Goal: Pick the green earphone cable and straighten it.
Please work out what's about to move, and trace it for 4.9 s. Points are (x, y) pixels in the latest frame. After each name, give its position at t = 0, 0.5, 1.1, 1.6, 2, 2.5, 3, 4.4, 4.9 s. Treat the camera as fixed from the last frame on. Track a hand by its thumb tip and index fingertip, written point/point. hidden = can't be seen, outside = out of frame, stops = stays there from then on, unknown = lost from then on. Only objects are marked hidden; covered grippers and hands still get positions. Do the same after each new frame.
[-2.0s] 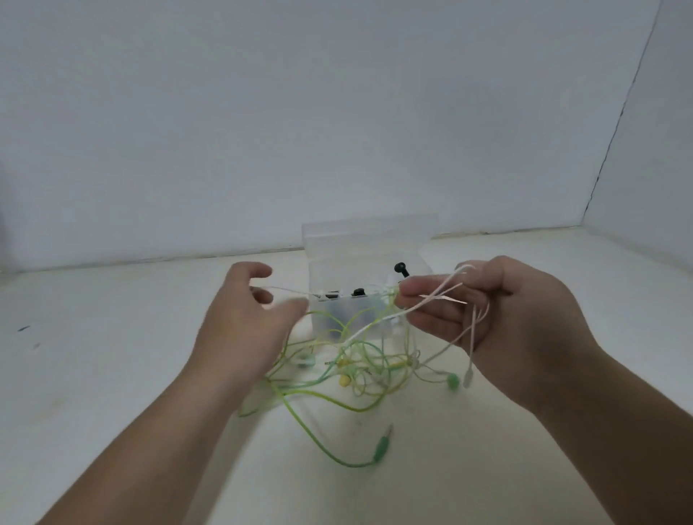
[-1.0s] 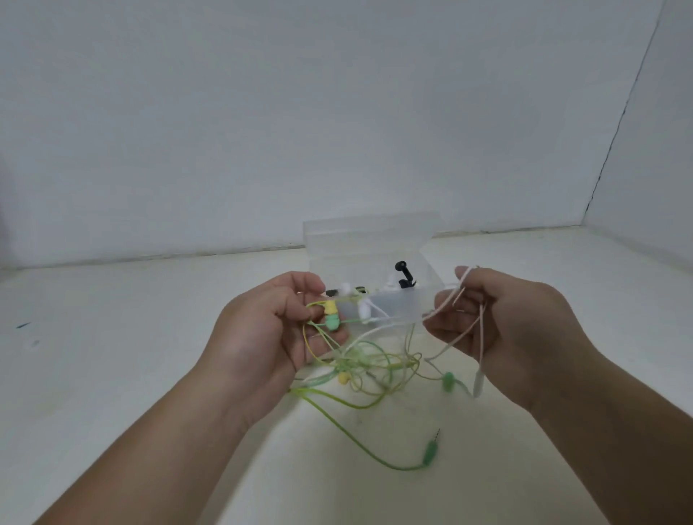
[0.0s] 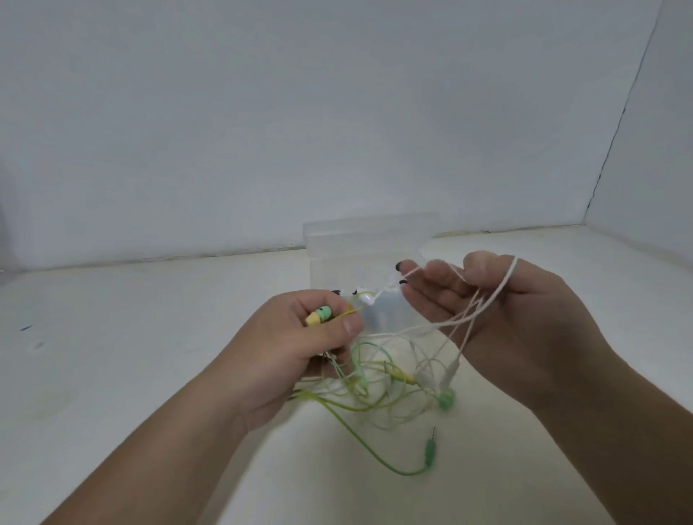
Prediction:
green earphone cable: (346, 395) (347, 391) (318, 389) (330, 404) (327, 424) (307, 398) (398, 261) (412, 338) (398, 343)
white earphone cable: (444, 319) (438, 359) (438, 313) (400, 329) (343, 320) (343, 320) (343, 320) (396, 393) (398, 407)
yellow earphone cable: (395, 384) (395, 391) (403, 377) (403, 377) (403, 377) (403, 377) (403, 377) (352, 398) (355, 405)
left hand: (375, 328)/(355, 335) (336, 318)/(314, 309) (279, 291)/(268, 278) (375, 429)/(377, 363) (345, 379)/(344, 368) (373, 351)/(375, 329) (287, 278)/(284, 320) (251, 309)/(274, 304) (330, 328)/(322, 334)
right hand: (458, 279)/(473, 283) (413, 305)/(439, 317) (465, 272)/(472, 283) (419, 301)/(404, 298) (345, 414)/(349, 403) (337, 416)/(345, 427) (581, 230)/(579, 225) (487, 277)/(506, 279) (422, 284)/(453, 354)

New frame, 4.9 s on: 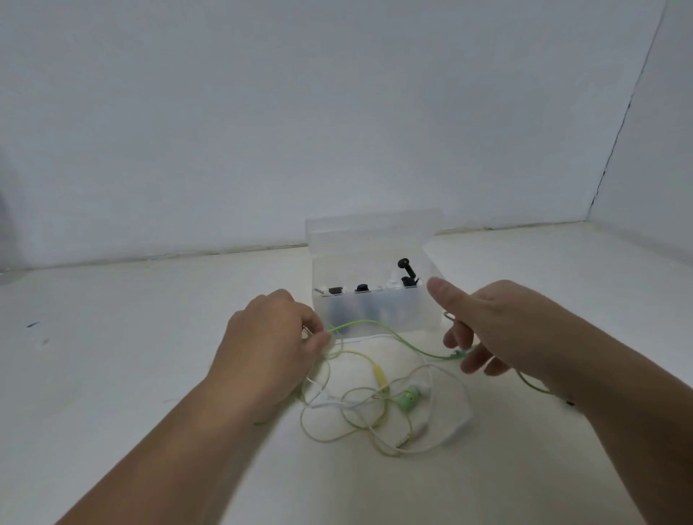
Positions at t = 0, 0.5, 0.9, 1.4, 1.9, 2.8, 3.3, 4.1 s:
green earphone cable: (401, 339) (417, 341) (442, 325) (474, 307) (423, 359) (488, 289) (462, 379) (453, 365)
white earphone cable: (401, 403) (400, 408) (405, 417) (395, 399) (385, 416) (373, 415) (365, 417) (362, 397)
yellow earphone cable: (357, 401) (368, 399) (378, 403) (379, 378) (337, 383) (324, 383) (333, 369) (330, 365)
left hand: (333, 324)/(325, 330) (340, 297)/(341, 303) (346, 337)/(345, 341) (343, 311)/(341, 298) (222, 268)/(228, 268) (316, 314)/(316, 324) (340, 296)/(342, 314) (310, 303)/(322, 277)
right hand: (424, 280)/(455, 350) (465, 278)/(497, 227) (436, 246)/(432, 298) (534, 197)/(548, 237) (433, 385)/(455, 380) (568, 181)/(577, 213) (457, 342)/(439, 293) (425, 289)/(430, 319)

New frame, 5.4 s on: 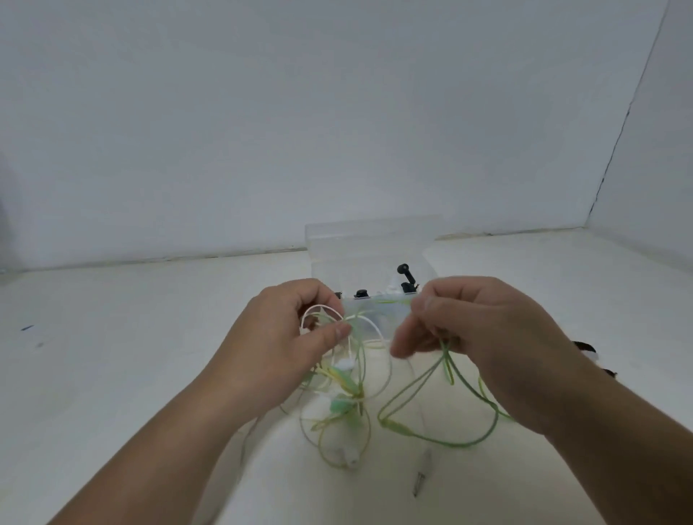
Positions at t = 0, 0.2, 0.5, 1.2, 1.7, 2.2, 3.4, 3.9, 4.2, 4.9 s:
green earphone cable: (439, 373) (414, 392) (405, 396) (443, 365) (415, 396) (435, 380) (431, 370) (427, 370) (425, 375) (454, 390)
white earphone cable: (330, 384) (328, 376) (335, 379) (317, 392) (317, 397) (315, 408) (328, 425) (329, 430) (327, 435) (324, 423)
yellow earphone cable: (338, 401) (339, 394) (351, 409) (339, 384) (344, 399) (353, 397) (361, 414) (362, 417) (362, 413) (365, 385)
left hand: (348, 323)/(342, 325) (347, 314)/(339, 318) (348, 321)/(354, 326) (331, 304)/(339, 308) (350, 320)/(338, 316) (302, 336)/(327, 324) (346, 319)/(334, 331) (335, 338)/(363, 333) (329, 337)/(353, 322) (342, 332)/(359, 301)
right hand: (411, 306)/(420, 346) (380, 333)/(422, 365) (372, 342)/(383, 356) (431, 296)/(435, 335) (362, 348)/(381, 371) (410, 319)/(415, 358) (429, 272)/(470, 319) (429, 272)/(456, 325) (418, 303)/(466, 336) (400, 318)/(429, 355)

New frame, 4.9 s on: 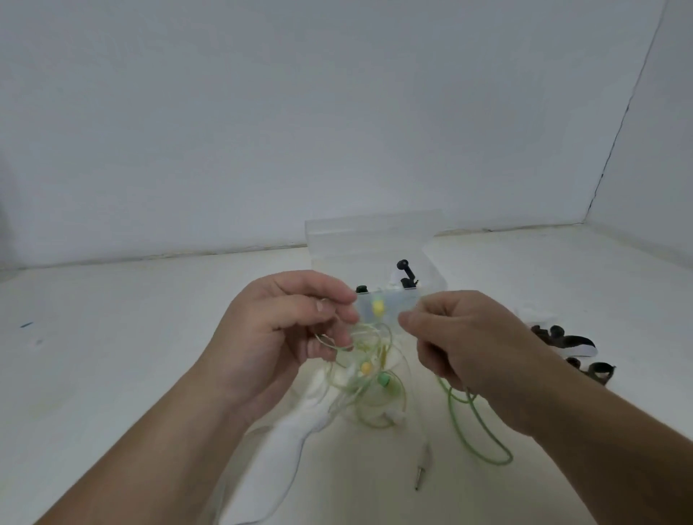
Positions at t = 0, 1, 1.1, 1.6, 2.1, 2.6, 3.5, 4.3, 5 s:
green earphone cable: (455, 384) (467, 351) (487, 351) (494, 334) (459, 352) (495, 345) (465, 359) (439, 373) (465, 371)
white earphone cable: (325, 417) (319, 399) (329, 389) (325, 394) (329, 416) (322, 400) (323, 408) (325, 416) (344, 402)
yellow earphone cable: (366, 379) (347, 345) (351, 329) (342, 323) (389, 378) (338, 346) (350, 365) (365, 378) (357, 364)
left hand: (343, 327)/(360, 295) (349, 319)/(332, 311) (351, 317)/(332, 302) (269, 330)/(304, 277) (402, 337)/(373, 342) (311, 349)/(316, 331) (339, 307)/(349, 337) (355, 301)/(359, 342) (372, 297)/(354, 243)
right hand: (401, 313)/(429, 349) (490, 227)/(453, 245) (502, 210)/(486, 228) (560, 195)/(556, 228) (461, 247)/(474, 296) (531, 208)/(542, 237) (447, 263)/(448, 297) (409, 338)/(449, 338) (441, 246)/(439, 300)

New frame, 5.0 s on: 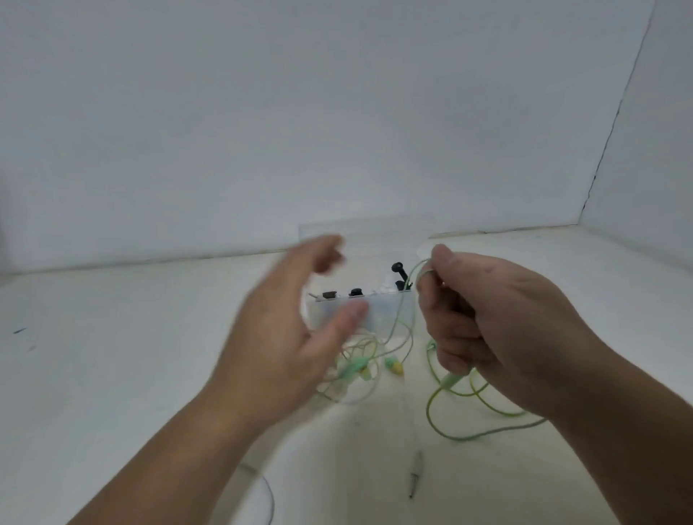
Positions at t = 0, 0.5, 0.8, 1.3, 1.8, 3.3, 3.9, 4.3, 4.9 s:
green earphone cable: (455, 373) (491, 344) (492, 344) (494, 353) (495, 352) (488, 357) (491, 372) (482, 400) (490, 394)
white earphone cable: (336, 406) (330, 394) (331, 388) (330, 397) (331, 396) (319, 385) (286, 395) (234, 395) (234, 395)
yellow earphone cable: (349, 368) (303, 381) (303, 372) (303, 403) (309, 400) (314, 391) (291, 384) (239, 366) (239, 366)
left hand: (363, 301)/(345, 247) (328, 342)/(325, 342) (309, 338)/(316, 332) (335, 350)/(340, 337) (341, 335)/(340, 338) (277, 335)/(283, 291) (263, 311)/(281, 306) (431, 366)/(405, 263) (433, 292)/(446, 298)
right hand: (431, 249)/(429, 304) (562, 178)/(537, 195) (560, 180)/(533, 192) (557, 209)/(526, 222) (553, 209)/(522, 225) (528, 233)/(501, 249) (496, 237)/(482, 257) (417, 333)/(409, 355) (536, 325)/(525, 324)

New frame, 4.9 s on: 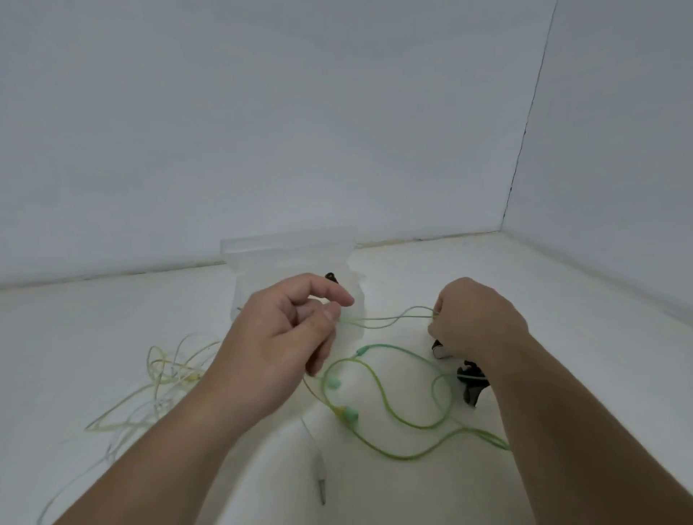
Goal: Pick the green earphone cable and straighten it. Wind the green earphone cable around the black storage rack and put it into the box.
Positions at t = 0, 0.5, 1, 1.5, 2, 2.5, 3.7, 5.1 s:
green earphone cable: (401, 395) (420, 413) (410, 411) (399, 408) (379, 405) (384, 404) (390, 397) (383, 386)
black storage rack: (443, 349) (435, 349) (426, 350) (416, 351) (336, 367) (346, 353) (338, 337) (317, 323)
left hand: (337, 305)/(351, 309) (346, 398)/(363, 412) (309, 318)/(321, 333) (304, 314)/(314, 319) (301, 312)/(327, 315) (363, 378)/(367, 352) (350, 344)/(346, 315) (306, 322)/(332, 291)
right hand: (448, 327)/(440, 327) (456, 324)/(447, 332) (454, 327)/(451, 324) (429, 325)/(411, 315) (350, 345)/(366, 309) (351, 337)/(362, 305) (357, 300)/(365, 287) (341, 306)/(358, 338)

